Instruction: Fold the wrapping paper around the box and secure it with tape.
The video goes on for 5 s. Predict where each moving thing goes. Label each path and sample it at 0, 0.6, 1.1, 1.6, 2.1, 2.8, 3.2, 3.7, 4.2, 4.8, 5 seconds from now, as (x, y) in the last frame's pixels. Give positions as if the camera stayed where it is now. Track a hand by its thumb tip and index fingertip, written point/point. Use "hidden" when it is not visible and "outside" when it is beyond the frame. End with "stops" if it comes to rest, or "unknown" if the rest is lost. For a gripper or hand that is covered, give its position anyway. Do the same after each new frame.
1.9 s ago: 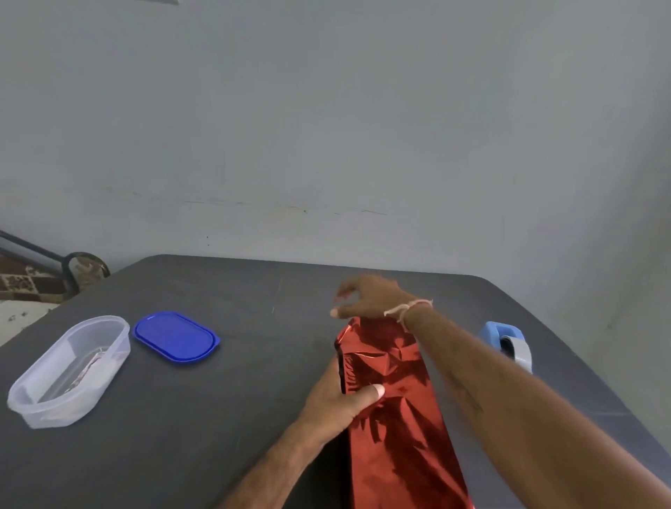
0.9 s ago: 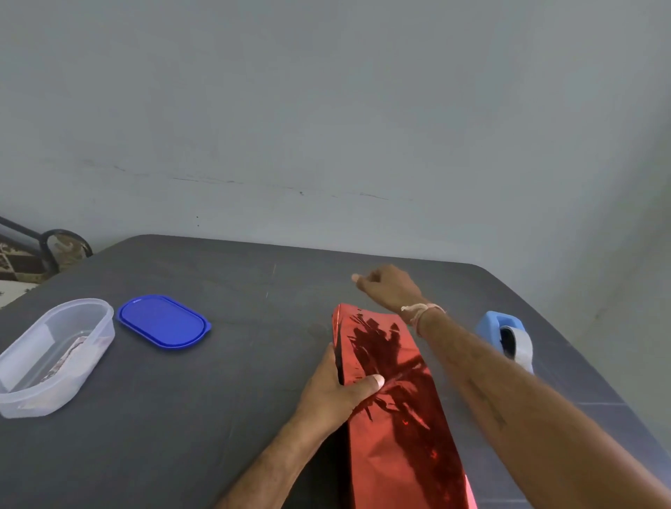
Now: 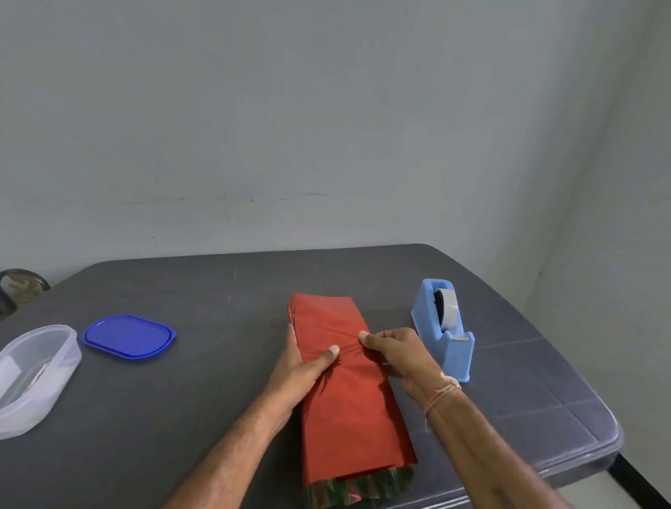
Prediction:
box wrapped in red foil paper: (344, 383) (336, 380) (338, 379) (336, 378) (333, 372) (333, 385) (333, 386) (332, 387) (315, 378) stops
left hand: (343, 342)/(302, 316) (319, 317)/(292, 305) (293, 307)/(298, 308) (294, 304)/(297, 307) (279, 299)/(283, 296) (360, 364)/(334, 319) (360, 362)/(333, 318) (358, 362)/(329, 316) (320, 350)/(297, 310) (297, 356)/(286, 310) (294, 359)/(281, 313)
right hand: (355, 335)/(363, 349) (354, 336)/(365, 350) (355, 338)/(369, 355) (354, 337)/(370, 354) (354, 339)/(366, 355) (356, 337)/(358, 352) (355, 339)/(354, 354) (356, 341)/(355, 356) (330, 318)/(332, 337) (285, 323)/(306, 339) (280, 328)/(297, 340)

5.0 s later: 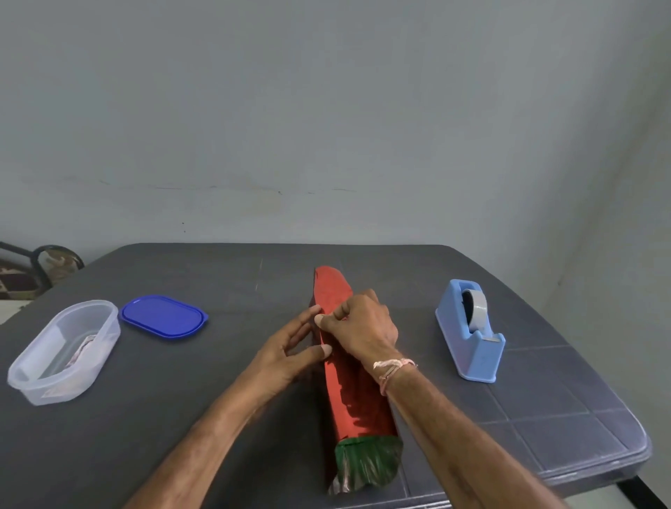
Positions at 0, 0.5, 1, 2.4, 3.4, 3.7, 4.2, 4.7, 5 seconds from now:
box wrapped in red foil paper: (348, 369) (356, 365) (370, 361) (368, 360) (358, 368) (377, 378) (380, 380) (386, 381) (385, 382)
left hand: (332, 347)/(319, 302) (342, 340)/(332, 298) (357, 332)/(347, 292) (353, 334)/(331, 291) (379, 350)/(359, 299) (418, 384)/(391, 324) (428, 391)/(400, 331) stops
right hand: (315, 316)/(331, 329) (335, 317)/(352, 297) (354, 314)/(365, 306) (335, 301)/(347, 325) (372, 324)/(367, 335) (405, 345)/(392, 349) (411, 357)/(414, 366) (488, 324)/(494, 334) (483, 323)/(489, 332)

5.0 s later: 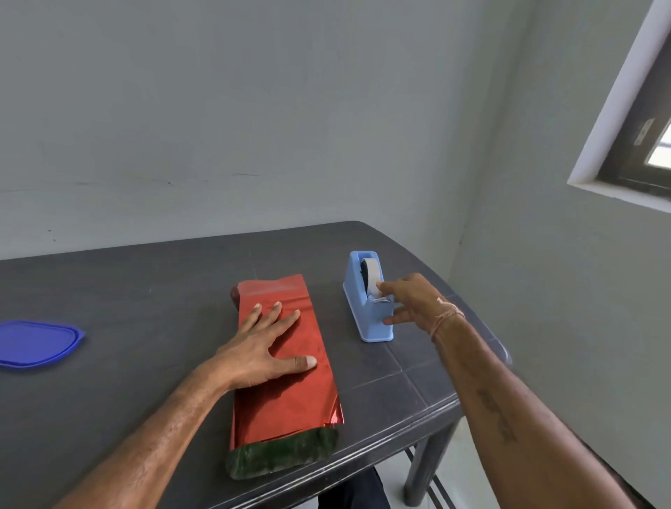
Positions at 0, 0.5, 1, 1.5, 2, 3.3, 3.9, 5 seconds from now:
piece of clear tape: hidden hidden (378, 307) (374, 328) (333, 323) (314, 363) stops
left hand: (314, 363)/(298, 311) (314, 366)/(298, 311) (315, 365)/(298, 311) (314, 364)/(299, 313) (316, 376)/(298, 313) (317, 383)/(296, 313) stops
right hand: (375, 288)/(383, 295) (379, 297)/(377, 302) (380, 311)/(380, 325) (377, 326)/(379, 335) (342, 318)/(339, 336) (308, 361)/(336, 370) (319, 366)/(334, 377) (317, 370)/(320, 373)

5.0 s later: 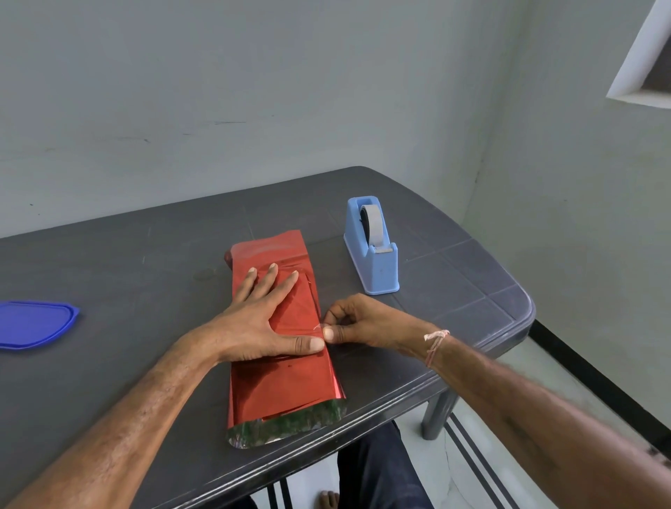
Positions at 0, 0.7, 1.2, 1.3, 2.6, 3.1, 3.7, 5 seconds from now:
left hand: (320, 348)/(296, 273) (322, 325)/(298, 273) (328, 329)/(298, 274) (323, 322)/(299, 273) (317, 320)/(296, 273) (326, 326)/(296, 274) (328, 331)/(297, 272) (323, 340)/(297, 274)
right hand: (320, 334)/(324, 336) (326, 325)/(334, 337) (327, 321)/(335, 338) (327, 322)/(336, 337) (330, 322)/(344, 324) (327, 320)/(338, 326) (331, 321)/(337, 333) (316, 349)/(330, 325)

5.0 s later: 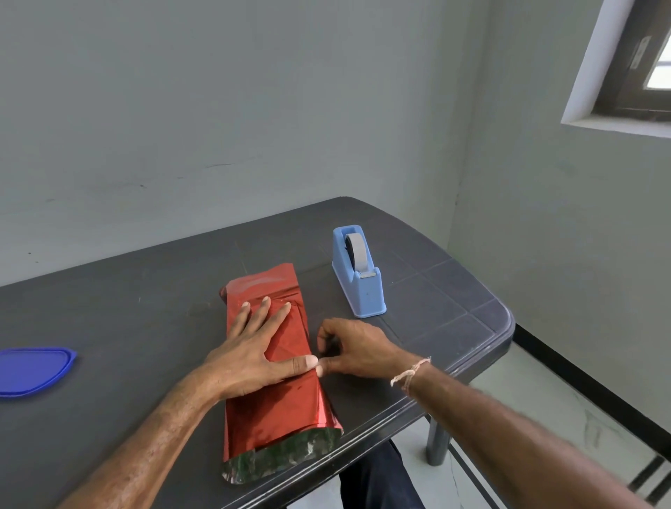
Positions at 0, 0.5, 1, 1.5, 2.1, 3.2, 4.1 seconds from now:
piece of clear tape: hidden hidden hidden hidden (370, 283) (369, 284) (316, 299)
left hand: (315, 363)/(288, 303) (315, 363)/(288, 302) (314, 362)/(286, 301) (313, 363)/(286, 302) (314, 362)/(287, 302) (314, 363)/(287, 302) (299, 330)/(291, 297)
right hand: (310, 373)/(323, 349) (363, 262)/(378, 278) (360, 262)/(365, 269) (368, 276)/(377, 282) (372, 290)/(373, 299) (369, 291)/(371, 301) (326, 290)/(327, 309)

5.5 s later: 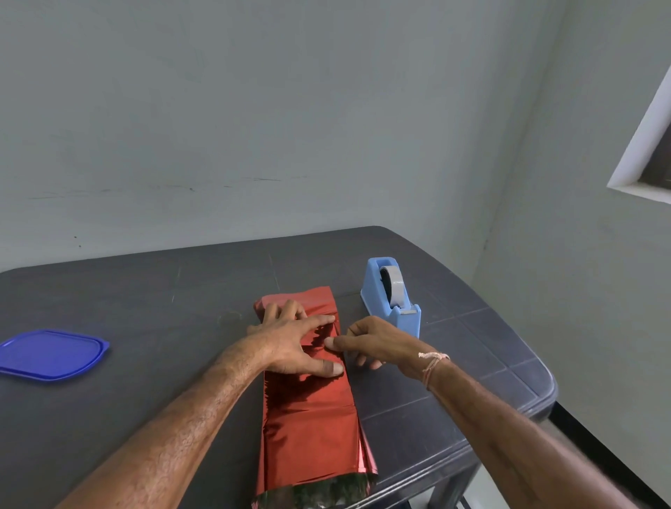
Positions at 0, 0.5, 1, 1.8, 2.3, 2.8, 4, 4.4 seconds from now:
box wrapped in red foil paper: (306, 386) (307, 385) (306, 384) (306, 384) (292, 417) stops
piece of clear tape: (327, 342) (336, 340) (339, 349) (333, 334) hidden hidden hidden hidden
left hand: (341, 369)/(332, 316) (341, 370)/(332, 315) (343, 370)/(332, 315) (341, 369)/(331, 315) (328, 384)/(317, 336) (324, 378)/(322, 323) stops
right hand: (324, 339)/(351, 350) (337, 337)/(343, 353) (334, 352)/(342, 360) (332, 330)/(340, 345) (319, 365)/(330, 375) (401, 295)/(411, 293) (405, 302)/(404, 307) (404, 307)/(407, 311)

